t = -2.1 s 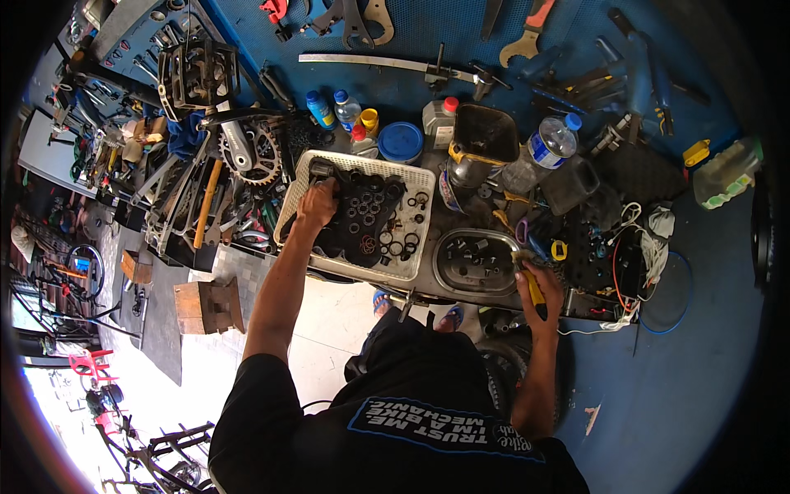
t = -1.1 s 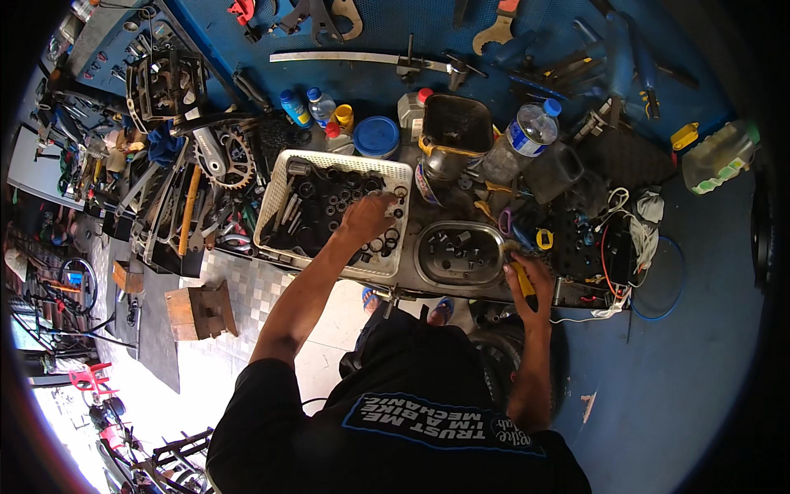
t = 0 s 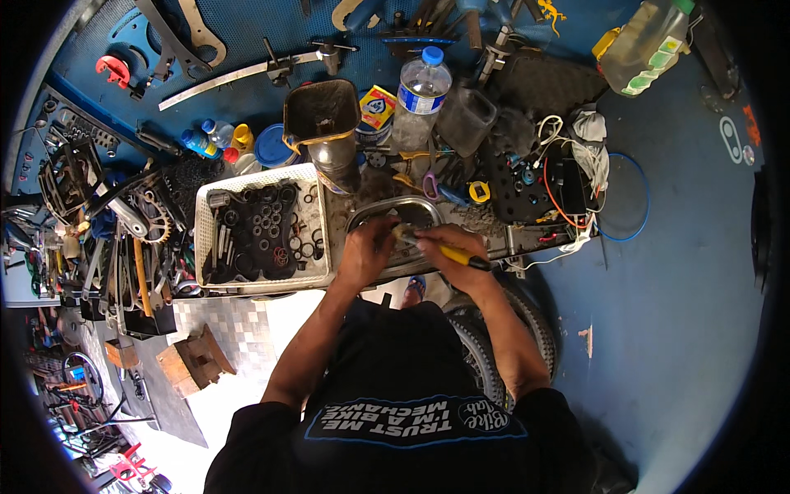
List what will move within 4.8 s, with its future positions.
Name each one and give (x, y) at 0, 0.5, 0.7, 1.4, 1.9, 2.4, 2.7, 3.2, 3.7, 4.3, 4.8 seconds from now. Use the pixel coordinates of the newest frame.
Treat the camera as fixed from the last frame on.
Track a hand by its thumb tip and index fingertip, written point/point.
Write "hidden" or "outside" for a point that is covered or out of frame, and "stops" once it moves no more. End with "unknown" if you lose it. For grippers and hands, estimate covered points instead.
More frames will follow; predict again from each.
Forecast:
yellow-handled brush: (447, 251) (438, 245) (437, 247) (454, 242) (441, 242) (434, 225) (446, 227) (432, 249) (437, 230) (474, 234) (468, 230)
left hand: (394, 237)/(393, 220) (381, 227)/(391, 222) (378, 228)/(389, 223) (392, 241)/(386, 222) (388, 244)/(386, 227) (387, 240)/(389, 227) (388, 234)/(385, 220) (379, 228)/(385, 216) (392, 241)/(401, 227) (388, 241)/(385, 225) (239, 208)/(236, 199)
right hand: (424, 239)/(424, 229) (415, 237)/(412, 233) (414, 238)/(413, 231) (429, 233)/(429, 228) (422, 239)/(424, 230) (412, 215)/(412, 228) (442, 214)/(432, 223) (417, 250)/(417, 230) (430, 218)/(428, 227) (460, 222)/(459, 231) (448, 222)/(449, 228)

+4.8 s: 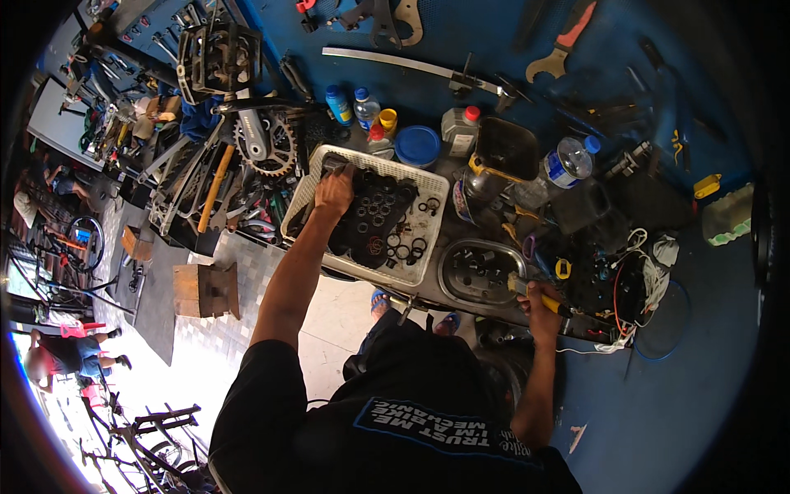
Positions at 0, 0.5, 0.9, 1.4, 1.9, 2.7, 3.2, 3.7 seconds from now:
yellow-handled brush: (543, 298) (537, 294) (540, 295) (531, 287) (538, 285) (522, 281) (527, 273) (523, 257)
left hand: (350, 179)/(350, 170) (415, 208)/(419, 207) (412, 206)/(411, 201) (400, 247)/(389, 242) (411, 257)/(404, 247) (476, 266)/(475, 255) (477, 258)/(472, 253) (471, 255)/(468, 256)
right hand: (532, 284)/(528, 289) (525, 281)/(522, 285) (527, 282)/(524, 285) (517, 275)/(516, 279) (523, 273)/(523, 273) (510, 273)/(510, 271) (507, 269)/(506, 264) (503, 258)/(507, 253)

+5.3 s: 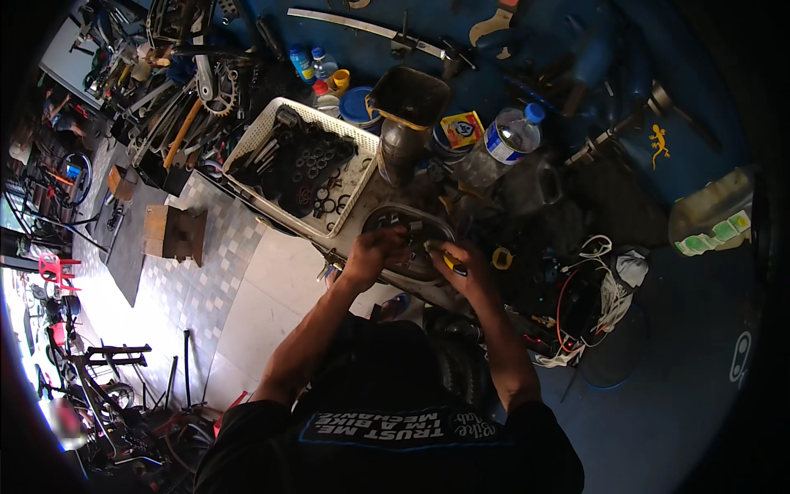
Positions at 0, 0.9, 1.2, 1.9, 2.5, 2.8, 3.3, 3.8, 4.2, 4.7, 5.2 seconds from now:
yellow-handled brush: (447, 258) (455, 250) (438, 253) (443, 260) (445, 247) (447, 249) (439, 250) (449, 247) (482, 258) (472, 257) (460, 252)
small black ring spacer: (407, 238) (405, 230) (401, 235) (408, 238) (403, 226) (398, 223) (398, 230) (399, 231) hidden hidden hidden
left hand: (396, 240)/(402, 233) (401, 235)/(401, 219) (397, 237)/(400, 224) (400, 242)/(402, 228) (398, 233)/(392, 222) (397, 232)/(394, 219) (400, 236)/(394, 221) (399, 237)/(397, 222) (432, 252)/(444, 224) (402, 238)/(410, 219) (260, 158)/(259, 150)
right hand: (434, 251)/(438, 242) (434, 237)/(436, 240) (420, 244)/(422, 235) (431, 253)/(437, 244) (423, 237)/(422, 236) (426, 236)/(426, 237) (420, 241)/(422, 231) (429, 239)/(430, 234) (461, 247)/(462, 243) (461, 249)/(463, 246) (446, 239)/(452, 233)

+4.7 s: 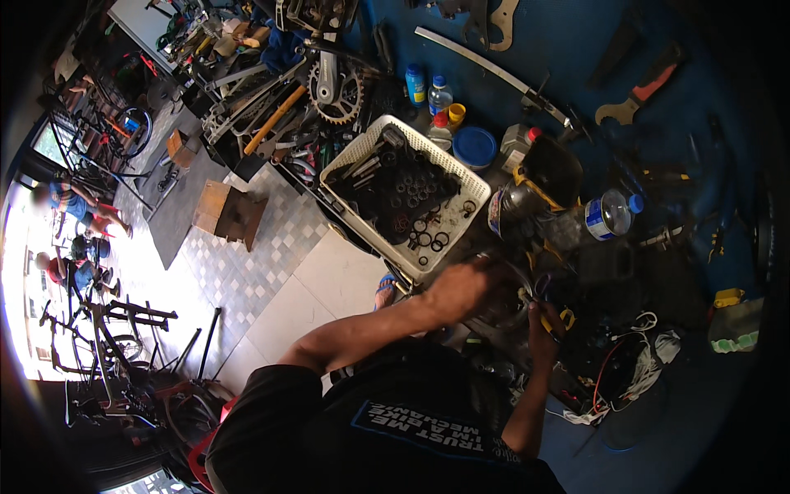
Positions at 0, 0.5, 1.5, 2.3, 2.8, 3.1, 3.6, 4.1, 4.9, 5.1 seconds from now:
yellow-handled brush: (541, 316) (533, 310) (524, 316) (518, 308) (521, 297) (521, 303) (520, 306) (528, 295) (515, 310) (515, 310)
small dark metal ring: hidden hidden hidden hidden hidden hidden (467, 214) (471, 242) (475, 283) (476, 283)
left hand: (492, 292)/(502, 275) (356, 177)/(356, 168) (426, 221)/(431, 218) (434, 241)/(434, 239) (456, 233)/(457, 224) (442, 241)/(452, 218) (466, 240)/(467, 230) (491, 284)/(489, 266) (474, 275)/(477, 272) (475, 279)/(479, 275)
right hand: (533, 307)/(534, 304) (525, 297)/(529, 292) (515, 304)/(523, 300) (507, 297)/(511, 292) (505, 291)/(512, 281) (505, 299)/(507, 288) (508, 303)/(515, 293) (519, 285)/(515, 281) (506, 299)/(506, 291) (504, 301)/(506, 291)

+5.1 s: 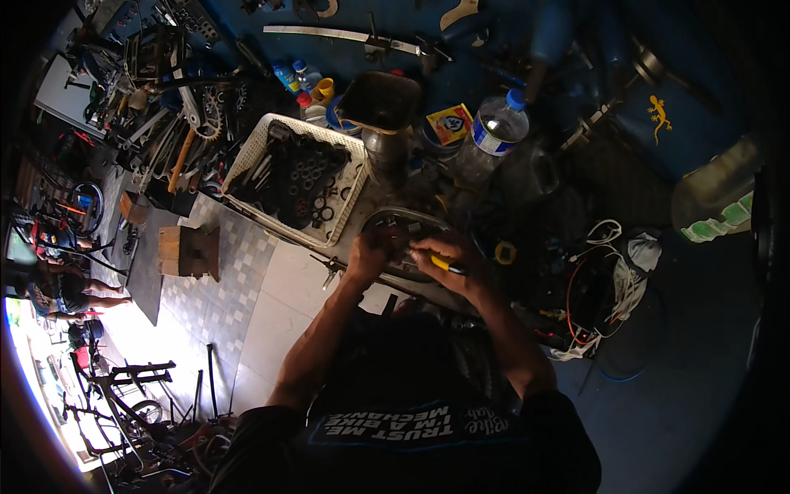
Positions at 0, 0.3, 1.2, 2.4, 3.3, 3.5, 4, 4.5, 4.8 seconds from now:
yellow-handled brush: (434, 258) (448, 250) (437, 259) (437, 248) (455, 251) (466, 258) (462, 262) (448, 264) (451, 269)
left hand: (391, 239)/(397, 234) (393, 238)/(396, 226) (391, 240)/(394, 231) (392, 241)/(394, 223) (402, 247)/(405, 236) (425, 255)/(433, 238) (307, 196)/(316, 190) (297, 190)/(301, 185) (317, 195)/(322, 193)
right hand: (419, 252)/(419, 241) (434, 248)/(436, 237) (422, 251)/(422, 245) (417, 237)/(422, 241) (438, 245)/(441, 239) (449, 249)/(453, 243) (449, 254)/(456, 247) (436, 256)/(444, 253) (438, 262)/(446, 257)

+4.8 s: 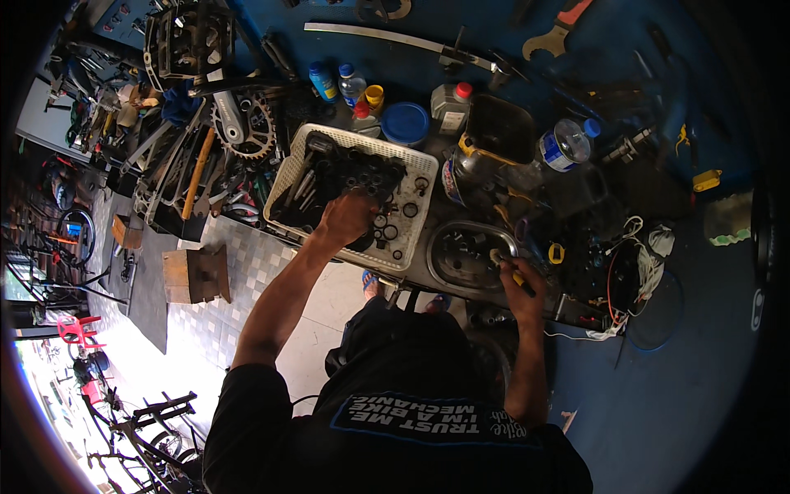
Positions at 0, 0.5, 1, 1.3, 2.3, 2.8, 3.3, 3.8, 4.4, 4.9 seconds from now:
left hand: (369, 211)/(374, 208) (386, 208)/(389, 199) (384, 215)/(381, 210) (385, 213)/(386, 207) (378, 210)/(379, 209) (395, 209)/(395, 205) (377, 206)/(375, 200) (459, 260)/(463, 248) (466, 248)/(467, 243) (476, 248)/(475, 242)

